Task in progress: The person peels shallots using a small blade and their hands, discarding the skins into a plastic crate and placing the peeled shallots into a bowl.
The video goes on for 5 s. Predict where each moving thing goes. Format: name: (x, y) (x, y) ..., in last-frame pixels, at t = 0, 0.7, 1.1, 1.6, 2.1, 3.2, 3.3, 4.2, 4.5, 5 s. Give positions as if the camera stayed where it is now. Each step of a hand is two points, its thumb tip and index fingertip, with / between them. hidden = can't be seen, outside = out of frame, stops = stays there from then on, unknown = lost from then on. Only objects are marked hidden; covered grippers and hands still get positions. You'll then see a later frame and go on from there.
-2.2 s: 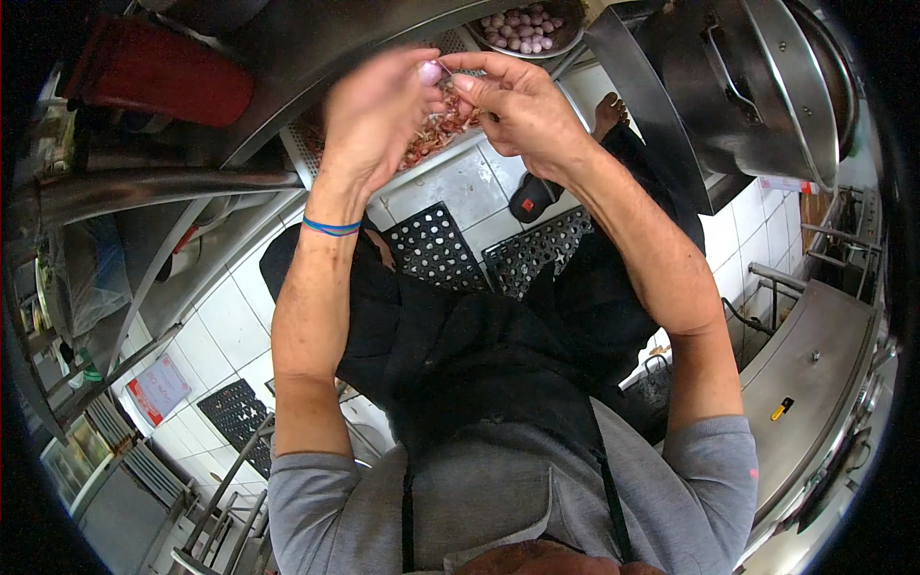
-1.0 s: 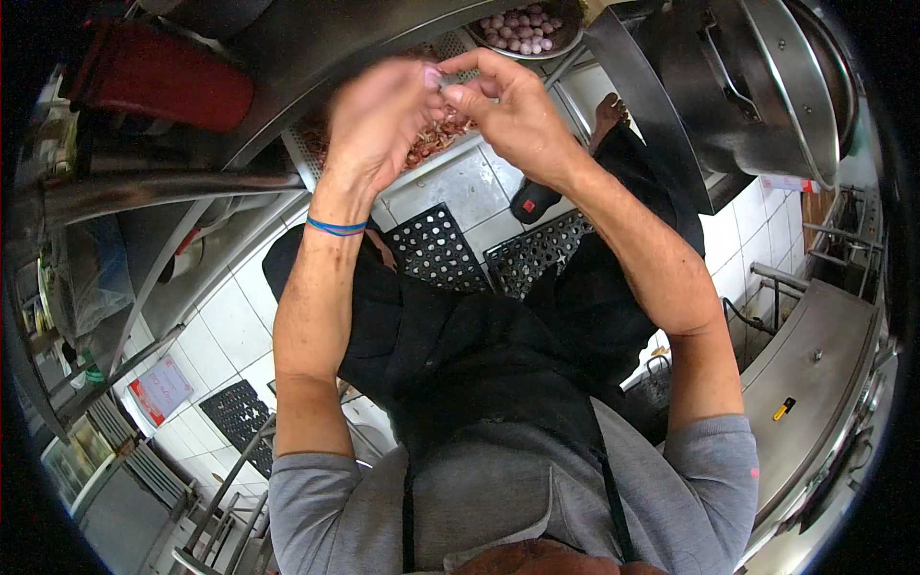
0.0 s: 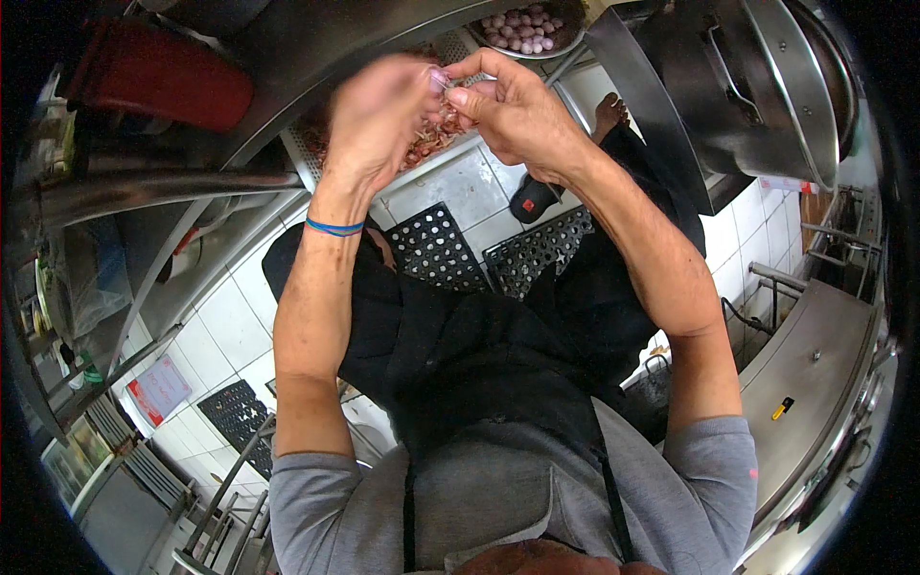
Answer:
small steel knife: (471, 103) (497, 110) (486, 115) (494, 111) (484, 116) (473, 109) (473, 107) (488, 108) (470, 112) (473, 107)
right hand: (455, 93)/(447, 91) (473, 73)/(462, 75) (459, 87)/(446, 78) (469, 75)/(454, 70) (456, 84)/(449, 75) (451, 92)/(444, 72) (451, 88)/(443, 74) (471, 71)/(459, 65) (452, 97)/(446, 68) (450, 84)/(439, 70)

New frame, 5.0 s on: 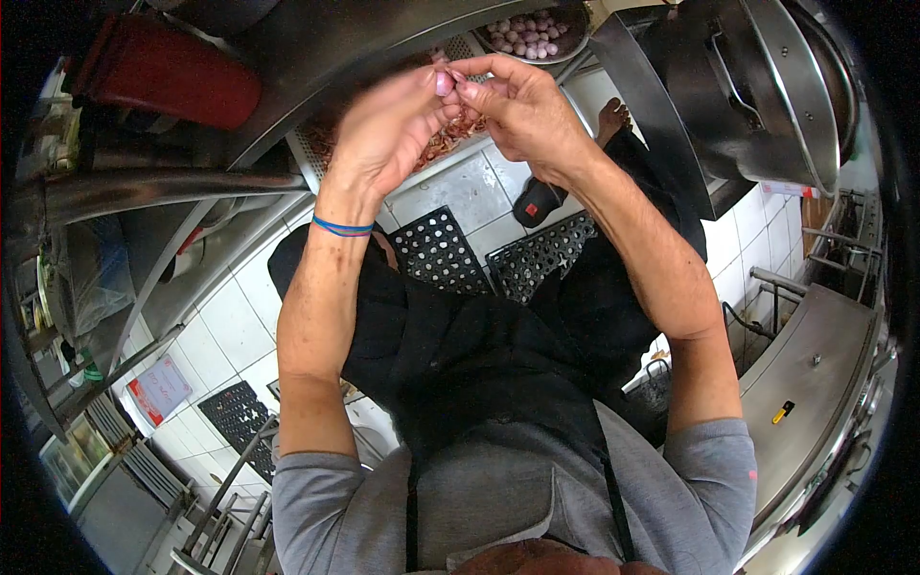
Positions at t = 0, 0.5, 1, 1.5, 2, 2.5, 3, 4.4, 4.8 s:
small steel knife: (482, 112) (462, 104) (460, 104) (458, 103) (458, 99) (498, 112) (479, 121) (492, 129) (499, 123)
right hand: (459, 89)/(448, 75) (454, 106)/(447, 80) (456, 95)/(441, 75) (449, 105)/(437, 75) (460, 95)/(448, 72) (479, 72)/(458, 67) (460, 106)/(452, 72) (461, 97)/(443, 74) (472, 85)/(450, 79)

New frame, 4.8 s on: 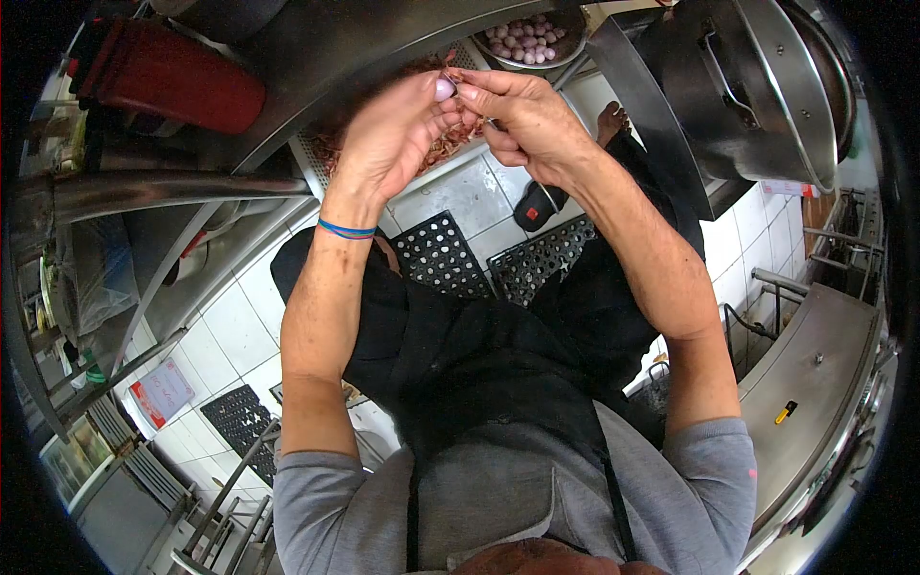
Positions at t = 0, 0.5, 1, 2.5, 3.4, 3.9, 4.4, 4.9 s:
small purple shallot: (444, 89) (439, 89) (437, 89) (441, 87) (438, 88) (415, 77) (405, 83) (386, 91)
small steel knife: (496, 126) (493, 127) (489, 127) (484, 126) (501, 110) (497, 107) (498, 112) (491, 118)
white plastic crate of shallots and skins: (410, 125) (410, 125) (410, 125) (410, 125) (410, 125) (410, 125) (393, 134) (387, 138)
left hand: (428, 80)/(454, 75) (423, 83)/(449, 70) (421, 83)/(441, 76) (425, 81)/(442, 70) (423, 84)/(448, 69) (399, 77)/(418, 59) (394, 77)/(415, 65) (372, 88)/(393, 75)
right hand: (469, 90)/(448, 84) (464, 94)/(445, 83) (463, 98)/(445, 88) (459, 97)/(441, 85) (480, 74)/(463, 76) (475, 80)/(464, 75) (483, 117)/(487, 114) (472, 127)/(481, 121)

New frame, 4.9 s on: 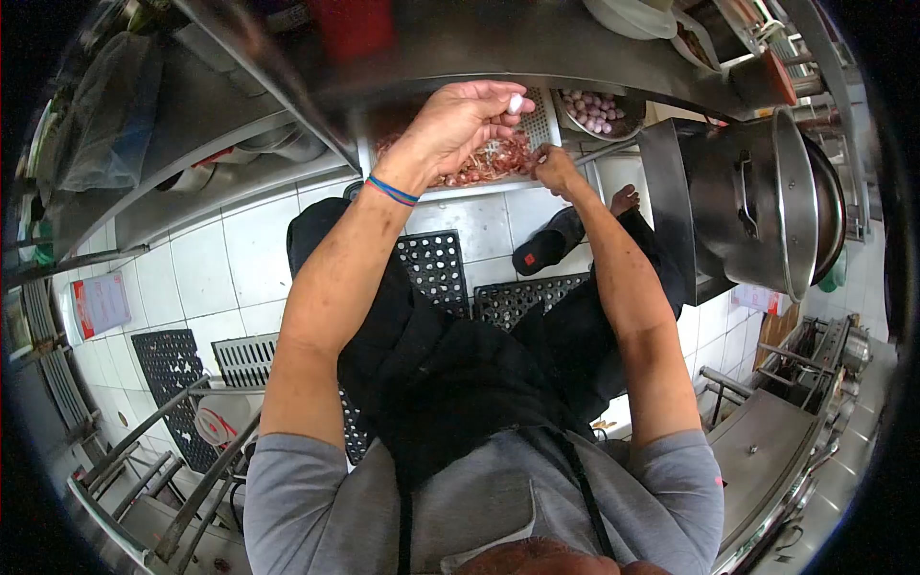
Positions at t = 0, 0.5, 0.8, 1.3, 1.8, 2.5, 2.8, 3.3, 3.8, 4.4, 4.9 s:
small steel knife: (546, 162) (577, 173) (598, 181) (608, 220) (629, 226) (648, 212) (653, 207) (651, 206) (656, 202) (609, 195) (566, 191)
white plastic crate of shallots and skins: (457, 141) (462, 141) (503, 148) (477, 132) (456, 131) stops
small pale brown-skinned shallot: hidden hidden hidden hidden hidden hidden hidden hidden hidden (513, 131) (472, 127)
left hand: (508, 94)/(524, 93) (503, 95)/(520, 91) (493, 116)/(494, 107) (513, 186)/(517, 185) (559, 140)/(546, 129) (462, 131)/(462, 128) (485, 138)/(481, 137) (492, 141)/(488, 138) (489, 139)/(484, 137) (511, 143)/(516, 138) (474, 124)/(471, 114)
right hand: (528, 164)/(535, 162) (539, 168)/(540, 157) (560, 172)/(565, 162) (575, 238)/(570, 224) (598, 232)/(594, 219) (622, 197)/(610, 180) (632, 190)/(621, 176) (629, 190)/(620, 180) (641, 182)/(634, 172) (622, 171)/(619, 168) (554, 145)/(537, 149)

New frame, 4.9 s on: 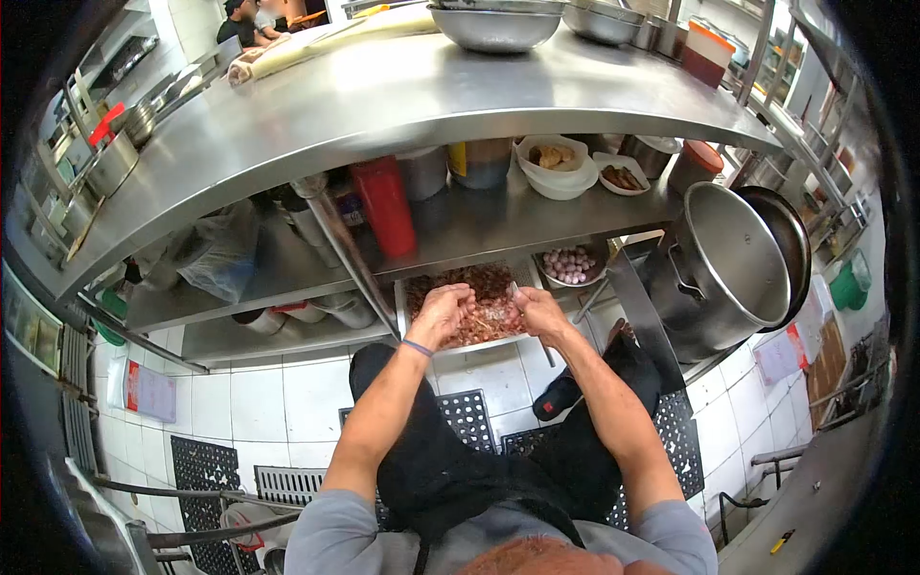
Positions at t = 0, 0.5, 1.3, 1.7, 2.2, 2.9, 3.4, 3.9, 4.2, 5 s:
small steel knife: (532, 322) (518, 321) (506, 310) (505, 305) (508, 308) (520, 322) (522, 316) (527, 317) (521, 319) (520, 322)
small pale brown-skinned shallot: (467, 293) (476, 284) (488, 285) (488, 285) (490, 284) (499, 282) stops
left hand: (467, 290)/(467, 284) (467, 277)/(475, 277) (483, 285)/(491, 281) (482, 282)/(492, 281) (481, 280)/(490, 282) (495, 285)/(499, 281) (495, 283)/(505, 279) (484, 277)/(495, 274) (487, 279)/(497, 275) (497, 290)/(499, 283)
right hand: (516, 292)/(508, 299) (505, 288)/(495, 288) (491, 293)/(495, 286) (495, 293)/(493, 284) (498, 298)/(492, 286) (505, 289)/(503, 289) (516, 280)/(513, 287) (518, 281)/(512, 282) (507, 287)/(498, 279) (502, 287)/(503, 287)

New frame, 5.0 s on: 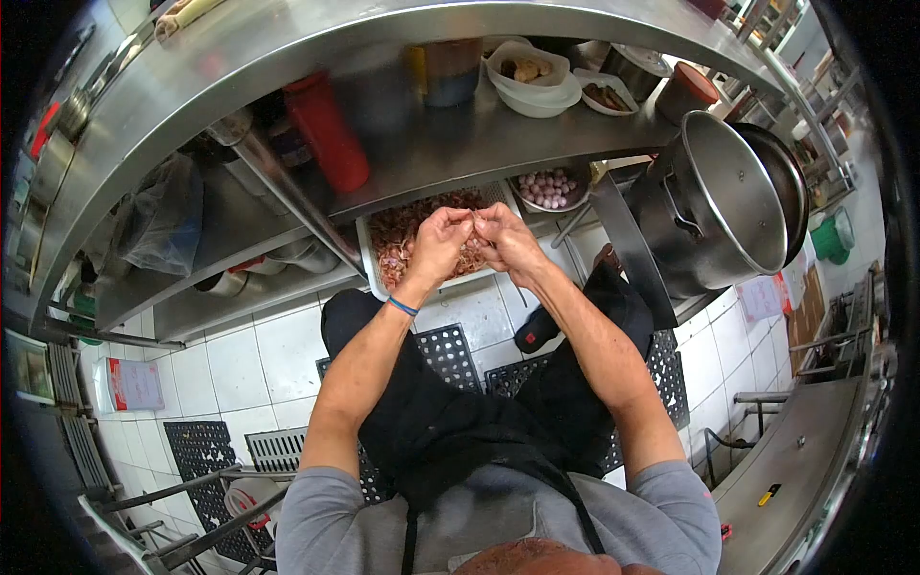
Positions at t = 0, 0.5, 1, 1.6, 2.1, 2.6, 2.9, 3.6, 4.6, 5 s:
small steel knife: (500, 259) (500, 253) (488, 259) (522, 255) (541, 243) (532, 239) (526, 237) (504, 229) (496, 228) hidden
small pale brown-skinned shallot: (471, 216) (474, 215) (460, 225) (422, 214) (439, 211) (462, 218) (468, 209) (480, 212) (476, 210) (487, 214)
left hand: (471, 222)/(472, 214) (467, 217)/(474, 208) (459, 224)/(465, 217) (422, 213)/(427, 208) (437, 207)/(436, 208) (458, 213)/(465, 212) (461, 209)/(471, 207) (469, 209)/(478, 209) (471, 208)/(482, 209) (478, 217)/(485, 213)
right hand: (477, 219)/(478, 219) (489, 208)/(489, 216) (477, 216)/(474, 225) (490, 236)/(493, 239) (511, 235)/(514, 233) (517, 230)/(514, 220) (507, 218)/(503, 215) (489, 226)/(486, 207) (487, 224)/(481, 210) (489, 215)/(490, 214)

